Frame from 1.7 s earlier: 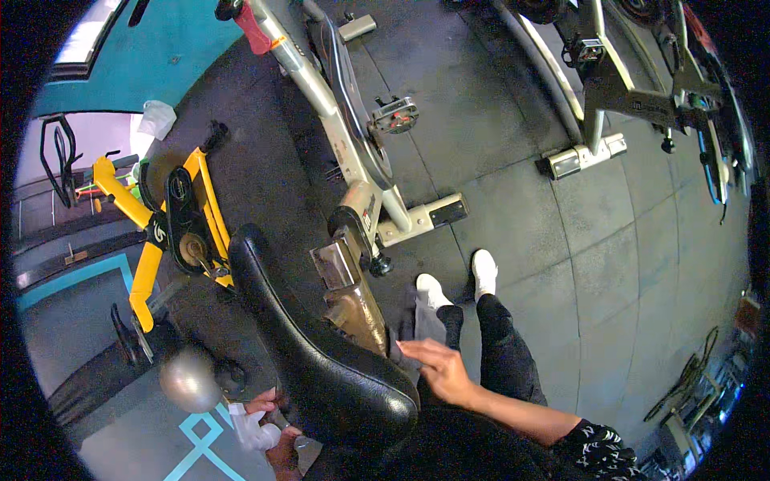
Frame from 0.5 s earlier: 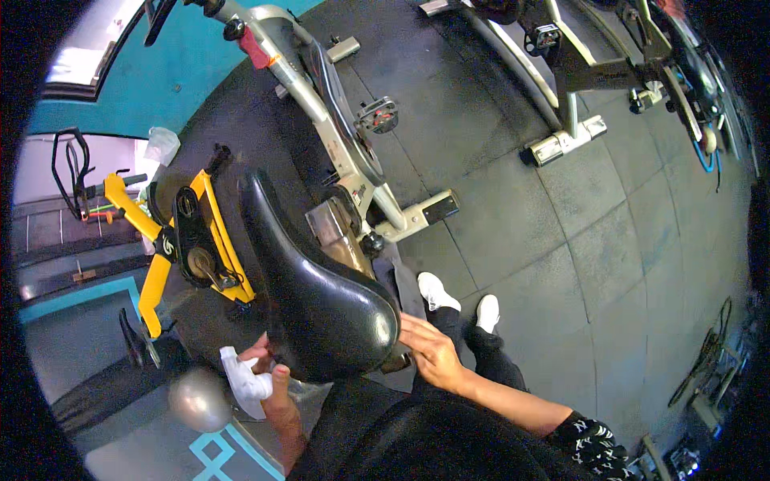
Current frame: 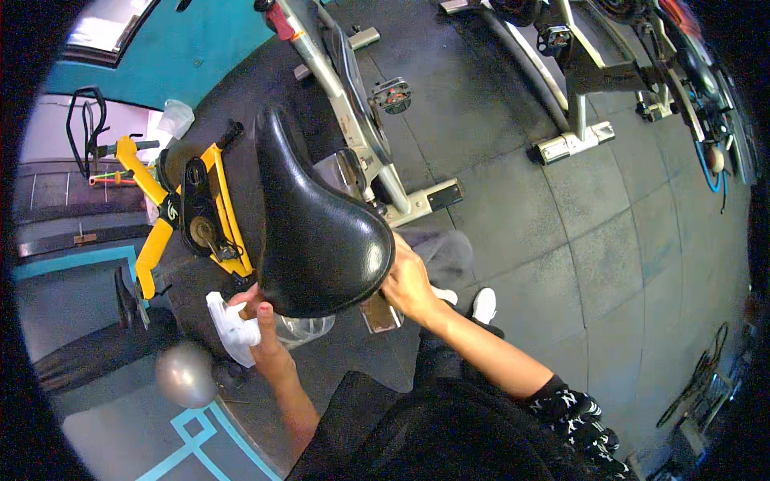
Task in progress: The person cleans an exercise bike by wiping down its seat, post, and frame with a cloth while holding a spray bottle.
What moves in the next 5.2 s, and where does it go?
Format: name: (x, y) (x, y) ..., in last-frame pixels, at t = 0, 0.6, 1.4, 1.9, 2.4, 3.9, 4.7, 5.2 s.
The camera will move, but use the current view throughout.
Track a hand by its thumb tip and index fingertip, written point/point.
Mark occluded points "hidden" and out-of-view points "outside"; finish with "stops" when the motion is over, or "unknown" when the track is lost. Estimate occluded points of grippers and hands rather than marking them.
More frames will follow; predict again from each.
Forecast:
clear spray bottle with white trigger: (255, 332) (379, 371) (384, 364) (392, 371) (381, 350) (375, 397) (368, 377) (370, 371)
dark grey cloth: (433, 257) (456, 321) (463, 318) (463, 300) (461, 307) (383, 295) (400, 293) (396, 287)
left hand: (265, 303)/(247, 293) (390, 352)/(354, 322) (391, 339)/(356, 313) (406, 346)/(389, 338) (385, 322)/(349, 295) (389, 380)/(382, 376) (383, 360)/(370, 347) (381, 357)/(384, 350)
right hand: (376, 262)/(361, 232) (480, 334)/(459, 315) (483, 339)/(462, 320) (482, 331)/(460, 310) (482, 330)/(462, 311) (393, 324)/(372, 299) (411, 306)/(381, 289) (397, 323)/(376, 296)

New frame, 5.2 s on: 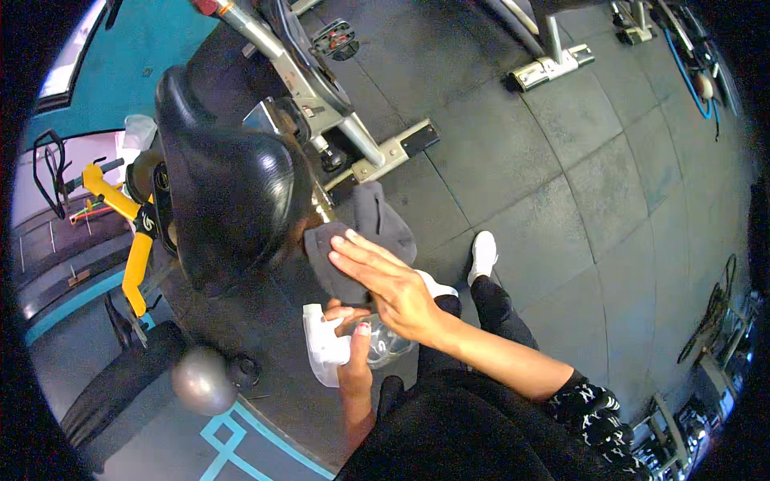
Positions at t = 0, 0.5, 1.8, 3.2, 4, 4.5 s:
clear spray bottle with white trigger: (351, 346) (347, 347) (358, 347) (359, 334) (357, 332) (349, 327)
dark grey cloth: (361, 238) (342, 177) (375, 210) (427, 135) (422, 152) (443, 217)
left hand: (362, 328)/(366, 318) (357, 330)/(336, 311) (359, 333)/(340, 321) (359, 316)/(350, 309) (357, 316)/(349, 309) (351, 311)/(339, 301)
right hand: (371, 283)/(336, 253) (289, 260)/(282, 238) (382, 201)/(365, 184) (396, 76)/(385, 76) (469, 113)/(450, 107) (478, 187)/(443, 173)

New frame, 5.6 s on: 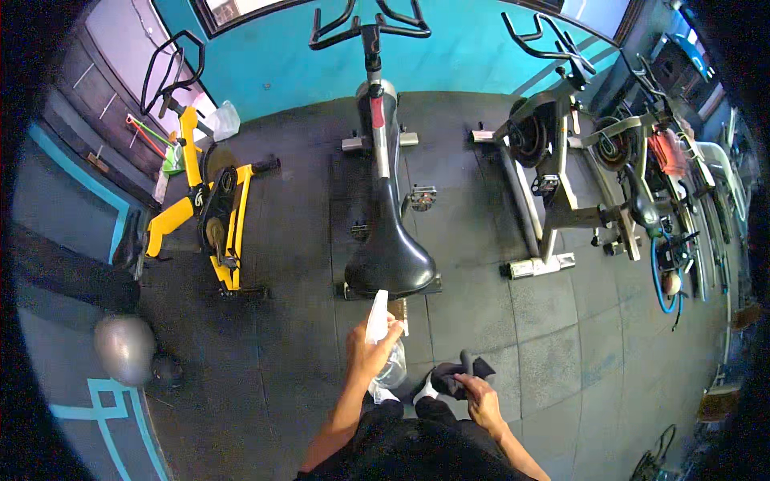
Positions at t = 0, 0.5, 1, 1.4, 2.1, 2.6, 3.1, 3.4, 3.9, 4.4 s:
clear spray bottle with white trigger: (384, 345) (390, 345) (388, 348) (385, 332) (379, 337) (362, 354) (346, 353) (342, 348) (344, 342) (352, 333)
dark grey cloth: (458, 375) (485, 378) (468, 351) (433, 364) (433, 352) (419, 319) (392, 272) (412, 287) (390, 209) (418, 246)
left hand: (400, 324)/(393, 320) (399, 318)/(393, 317) (401, 321)/(394, 320) (403, 302)/(395, 300) (396, 309)/(388, 310) (378, 329)/(371, 328) (360, 335)/(354, 330) (355, 330)/(349, 326) (357, 323)/(349, 318) (363, 317)/(349, 297)
right hand: (471, 399)/(458, 376) (507, 375)/(494, 360) (482, 370)/(466, 348) (463, 361)/(448, 344) (458, 362)/(443, 339) (448, 300)/(441, 270) (372, 285)/(380, 248) (378, 247)/(381, 216) (380, 196)/(382, 182) (408, 216)/(401, 223)

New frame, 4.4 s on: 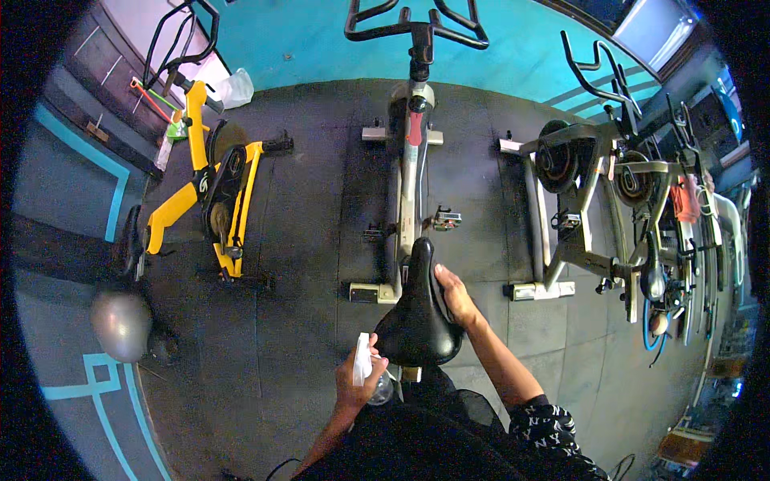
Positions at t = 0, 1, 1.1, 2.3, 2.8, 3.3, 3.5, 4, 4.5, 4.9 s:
clear spray bottle with white trigger: (372, 375) (369, 368) (370, 369) (349, 383) (342, 388) (342, 397) stops
dark grey cloth: (443, 295) (425, 324) (433, 320) (435, 302) (428, 335) (442, 322) (448, 325) (423, 352) (422, 355) (417, 356)
left hand: (384, 361)/(371, 340) (383, 356)/(377, 344) (384, 356)/(378, 344) (358, 369)/(350, 359) (350, 372)/(344, 363) (350, 381)/(344, 371) (351, 384)/(345, 374) stops
right hand: (439, 266)/(428, 264) (421, 347)/(420, 321) (415, 346)/(410, 318) (375, 347)/(378, 337) (411, 367)/(392, 355) (437, 335)/(447, 317) (457, 331)/(466, 314) (457, 340)/(441, 327) (463, 322)/(440, 315) (458, 332)/(451, 326)

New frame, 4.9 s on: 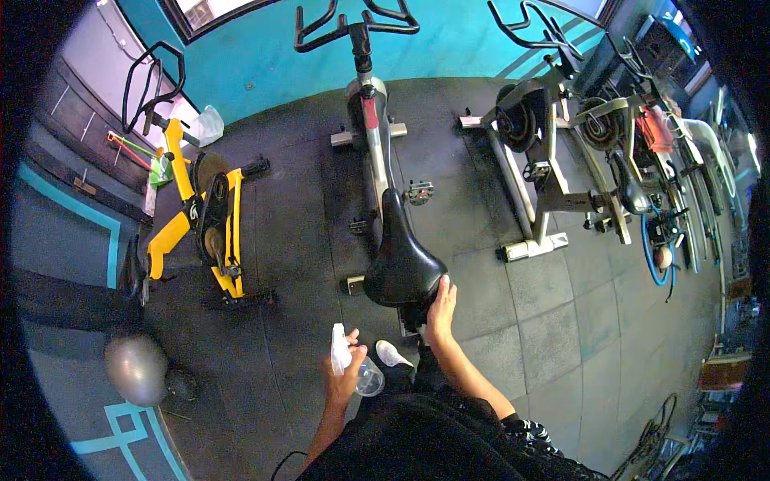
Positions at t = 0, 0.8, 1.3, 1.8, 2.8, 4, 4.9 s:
clear spray bottle with white trigger: (356, 366) (367, 352) (365, 339) (366, 342) (357, 346) (394, 335) (378, 351)
dark grey cloth: (419, 313) (421, 259) (392, 222) (395, 210) (412, 221) (438, 328) (403, 266)
left hand: (362, 348)/(355, 340) (373, 334)/(366, 328) (370, 321)/(363, 315) (369, 323)/(360, 316) (360, 328)/(351, 322) (410, 312)/(398, 310) (388, 334)/(380, 330)
right hand: (450, 277)/(445, 278) (419, 255)/(422, 235) (370, 209)/(375, 208) (393, 188)/(378, 204) (407, 202)/(392, 209) (444, 318)/(437, 316) (391, 274)/(384, 248)

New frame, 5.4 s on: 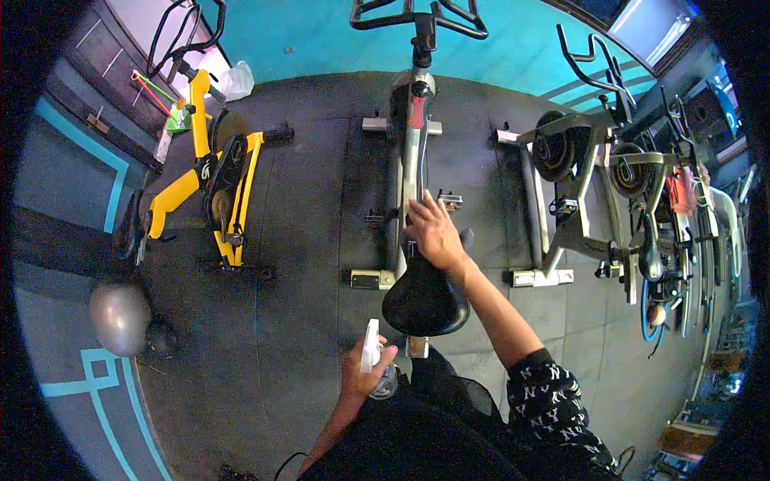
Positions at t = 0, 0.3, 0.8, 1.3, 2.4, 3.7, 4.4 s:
clear spray bottle with white trigger: (378, 364) (377, 365) (366, 366) (371, 363) (379, 361) (358, 378) (366, 374)
dark grey cloth: (433, 247) (447, 273) (438, 257) (420, 220) (432, 292) (432, 248) (430, 271)
left hand: (394, 349)/(383, 340) (393, 349)/(382, 341) (379, 348)/(371, 341) (383, 345)/(374, 338) (393, 344)/(385, 337) (368, 360)/(361, 353) (379, 356)/(371, 349)
right hand: (415, 229)/(412, 210) (404, 298)/(399, 276) (406, 283)/(401, 272) (418, 206)/(414, 210) (422, 319)/(425, 287) (386, 297)/(394, 297) (406, 295)/(418, 259)

